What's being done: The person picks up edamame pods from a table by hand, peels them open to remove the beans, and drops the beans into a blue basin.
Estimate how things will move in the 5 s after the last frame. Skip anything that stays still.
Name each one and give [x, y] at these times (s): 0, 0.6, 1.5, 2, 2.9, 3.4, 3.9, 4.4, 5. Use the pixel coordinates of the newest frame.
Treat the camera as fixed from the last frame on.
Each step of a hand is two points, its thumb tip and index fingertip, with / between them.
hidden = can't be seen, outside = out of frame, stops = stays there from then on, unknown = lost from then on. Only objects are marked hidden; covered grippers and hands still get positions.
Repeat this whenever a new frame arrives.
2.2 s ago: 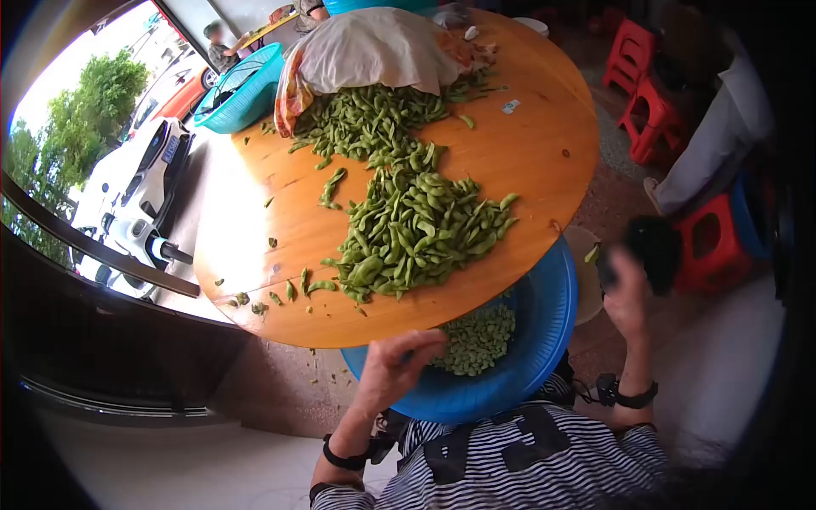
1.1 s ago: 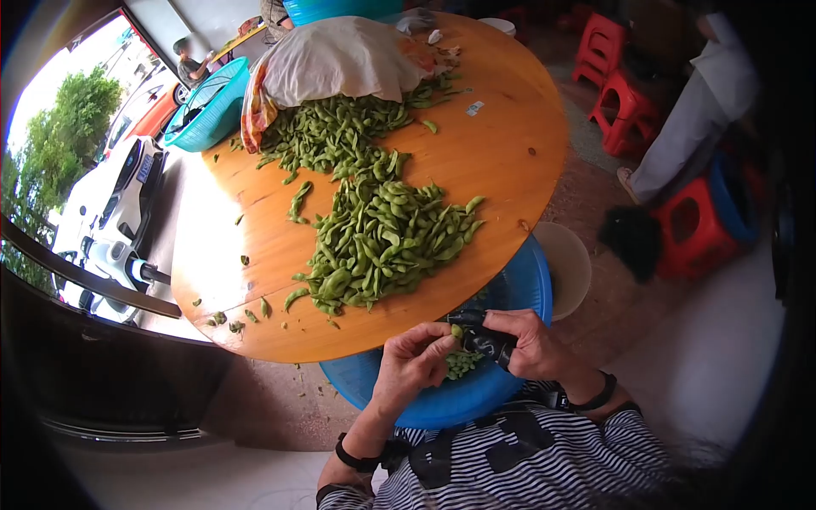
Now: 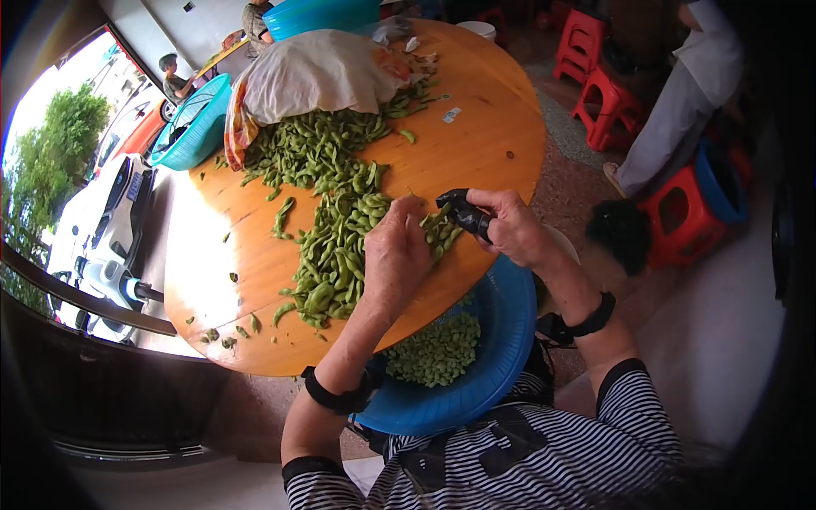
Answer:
green edamame pod: [445, 264] [451, 251] [441, 340] [442, 348] [452, 346] [496, 288] hidden hidden hidden
short green edamame pod: [255, 324] [255, 324] [255, 324] [255, 324] [255, 324] [255, 324] [254, 323] [422, 346] [448, 339]
left hand: [430, 221]/[415, 207] [447, 266]/[442, 258] [445, 349]/[432, 332] [439, 351]/[445, 339] [439, 339]/[455, 343] [452, 373]/[458, 358] [249, 326]/[245, 324] [420, 361]/[412, 354] [445, 354]/[437, 349]
right hand: [479, 224]/[453, 218] [493, 270]/[463, 258] [487, 358]/[459, 344] [492, 359]/[470, 346] [491, 342]/[466, 343] [539, 309]/[521, 292] [598, 273]/[592, 256] [469, 358]/[447, 348] [479, 345]/[453, 345]

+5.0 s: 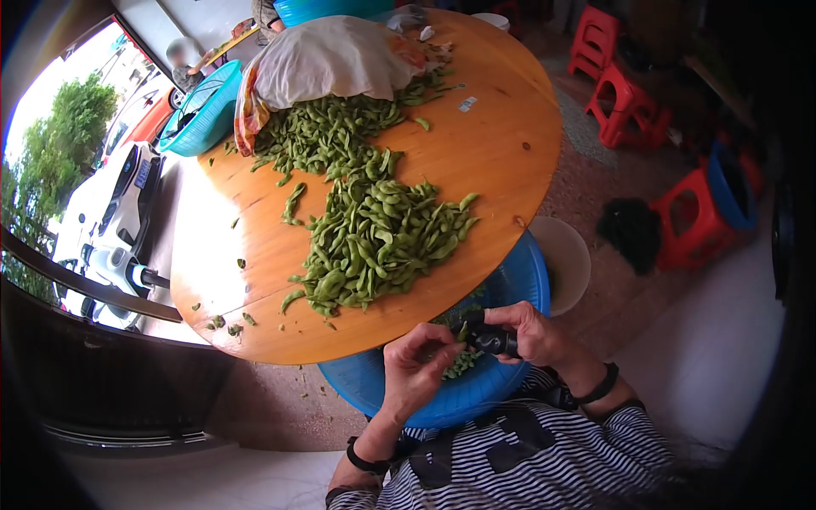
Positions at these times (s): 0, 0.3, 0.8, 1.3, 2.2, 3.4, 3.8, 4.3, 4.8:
curved green edamame pod: [291, 298] [291, 298] [291, 298] [291, 298] [284, 290] [464, 314] [475, 327] [468, 325] [470, 335]
left hand: [458, 346]/[450, 341] [455, 348]/[451, 329] [425, 358]/[436, 348] [449, 351]/[445, 342] [280, 298]/[280, 294] [451, 323]/[446, 317] [465, 331]/[457, 323] [470, 331]/[467, 304] [456, 352]/[467, 317]
right hand: [492, 338]/[466, 337] [501, 348]/[467, 341] [533, 325]/[515, 310] [502, 345]/[488, 327] [569, 284]/[554, 254] [502, 333]/[469, 327] [506, 325]/[475, 336] [506, 345]/[489, 331] [510, 352]/[491, 337]

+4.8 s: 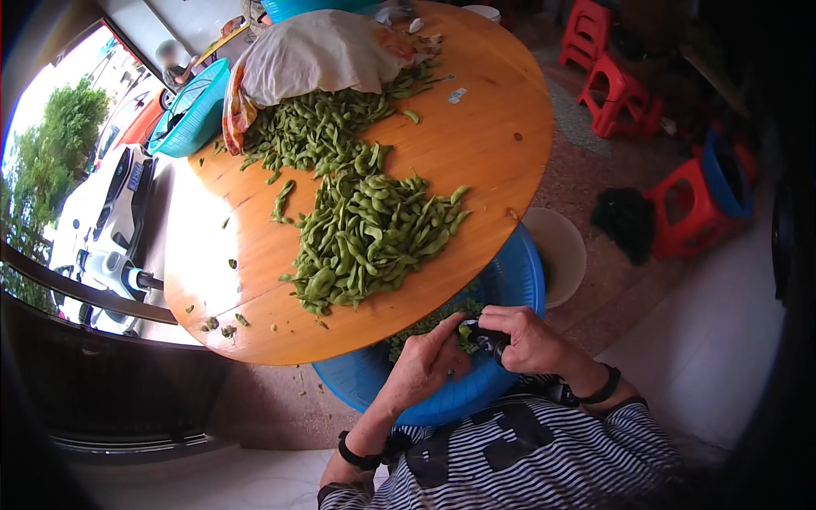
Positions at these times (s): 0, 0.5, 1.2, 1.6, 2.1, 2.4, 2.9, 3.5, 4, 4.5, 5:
curved green edamame pod: [464, 331] [451, 330] [443, 320] [443, 315] [448, 325] [550, 248] hidden hidden hidden hidden hidden
green edamame pod: hidden hidden [311, 308] [311, 308] [311, 308] [311, 308] [303, 305] [436, 317] [454, 320] [456, 329] [455, 334]
left hand: [450, 349]/[460, 313] [453, 331]/[457, 310] [442, 329]/[452, 300] [442, 320]/[454, 314] [444, 327]/[459, 323] [437, 361]/[441, 350] [295, 315]/[297, 301] [428, 333]/[425, 329] [443, 330]/[438, 330] [453, 340]/[447, 336] [467, 341]/[460, 330]
right hand: [506, 348]/[486, 333] [497, 345]/[479, 327] [480, 347]/[463, 326] [489, 343]/[474, 324] [494, 344]/[477, 327] [577, 268]/[569, 249] [605, 257]/[596, 233] [486, 339]/[457, 331] [488, 332]/[456, 324] [485, 330]/[463, 338] [499, 347]/[470, 341]

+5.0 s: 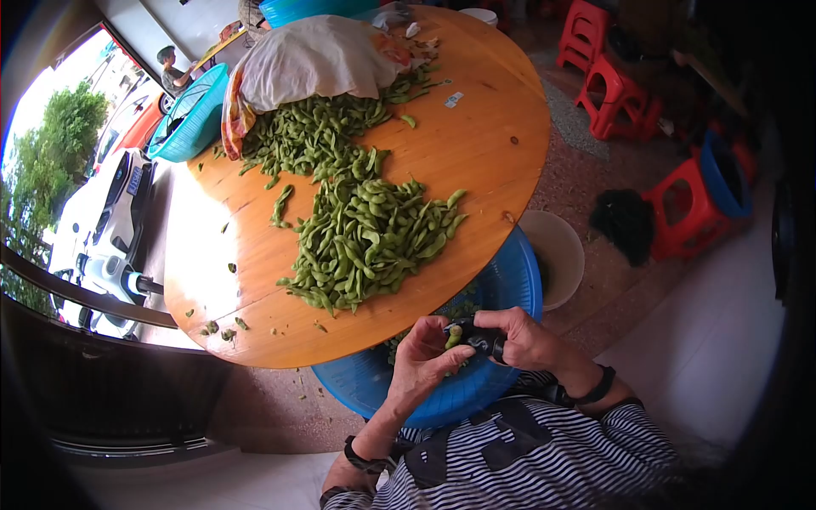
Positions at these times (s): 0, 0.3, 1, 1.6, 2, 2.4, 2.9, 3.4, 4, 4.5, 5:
green edamame pod: [453, 337] [452, 327] [444, 330] [459, 322] [472, 340] [488, 318] hidden hidden hidden hidden hidden
green edamame pod: hidden hidden hidden hidden hidden hidden hidden [306, 315] [453, 328] [455, 341] [451, 326]
left hand: [464, 343]/[458, 333] [453, 331]/[447, 316] [447, 331]/[462, 315] [458, 335]/[461, 321] [462, 346]/[458, 340] [454, 341]/[455, 331] [296, 307]/[297, 297] [309, 329]/[303, 324] [450, 338]/[447, 333] [448, 344]/[445, 342] [453, 328]/[444, 313]
right hand: [496, 348]/[467, 343] [497, 344]/[477, 336] [483, 356]/[466, 336] [496, 346]/[478, 327] [517, 343]/[495, 330] [530, 329]/[516, 316] [601, 262]/[594, 242] [533, 309]/[518, 292] [502, 347]/[461, 328] [494, 342]/[459, 337] [493, 344]/[460, 332]

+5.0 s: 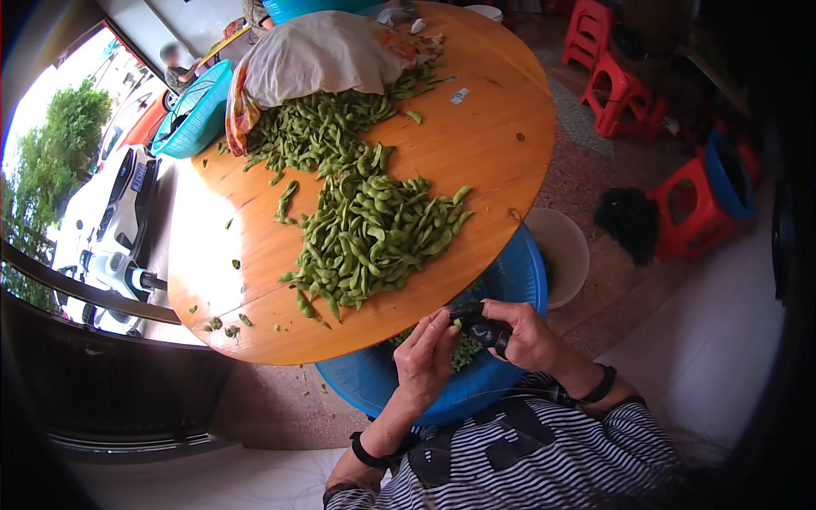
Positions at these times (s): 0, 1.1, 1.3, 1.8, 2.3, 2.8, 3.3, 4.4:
green edamame pod: [456, 324] [454, 323] [455, 328] [551, 251] hidden hidden hidden hidden
green edamame pod: [303, 305] [303, 305] [303, 305] [303, 305] [294, 300] [444, 333] [455, 316] [455, 326]
left hand: [458, 326]/[449, 311] [451, 323]/[463, 306] [456, 330]/[470, 312] [452, 381]/[459, 364] [294, 305]/[287, 302] [430, 335]/[435, 328] [435, 325]/[432, 325] [450, 328]/[452, 323]
right hand: [498, 343]/[465, 330] [500, 345]/[470, 321] [508, 344]/[473, 331] [580, 273]/[558, 249] [591, 264]/[583, 244] [484, 343]/[455, 326] [492, 344]/[461, 337] [504, 344]/[482, 329]

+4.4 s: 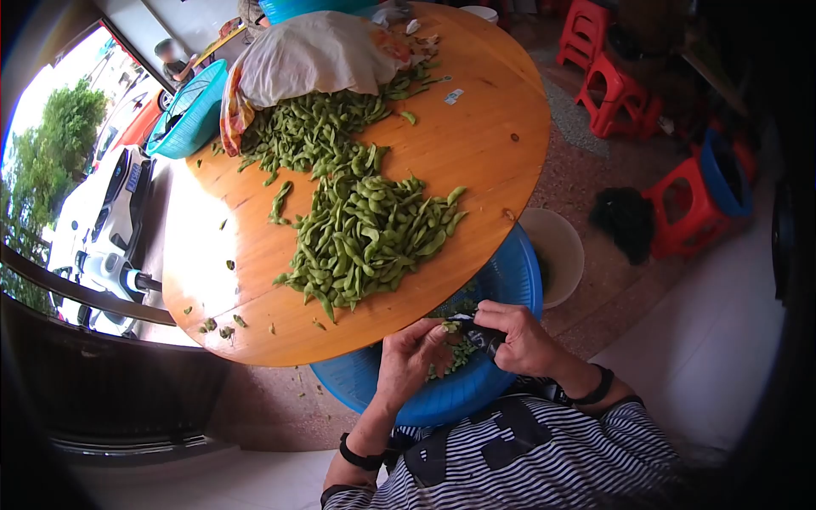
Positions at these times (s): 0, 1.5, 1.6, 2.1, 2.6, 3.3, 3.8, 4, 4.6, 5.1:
green edamame pod: [450, 326] [447, 326] [453, 335] [540, 245] hidden hidden hidden hidden hidden hidden
green edamame pod: [328, 307] [328, 307] [328, 307] [328, 307] [328, 307] [328, 307] [323, 311] [321, 312] [445, 319] [453, 324]
left hand: [444, 328]/[447, 324] [449, 332]/[456, 327] [445, 335]/[453, 332] [410, 337]/[413, 320] [414, 327]/[413, 315] [448, 346]/[452, 335] [342, 308]/[328, 303] [333, 314]/[320, 308] [442, 333]/[437, 331] [449, 339]/[439, 334]
right hand: [499, 344]/[477, 329] [492, 345]/[477, 327] [490, 348]/[477, 332] [570, 268]/[566, 249] [591, 260]/[587, 241] [591, 261]/[587, 246] [609, 255]/[605, 234] [576, 287]/[558, 256] [484, 339]/[456, 340] [480, 329]/[455, 327]

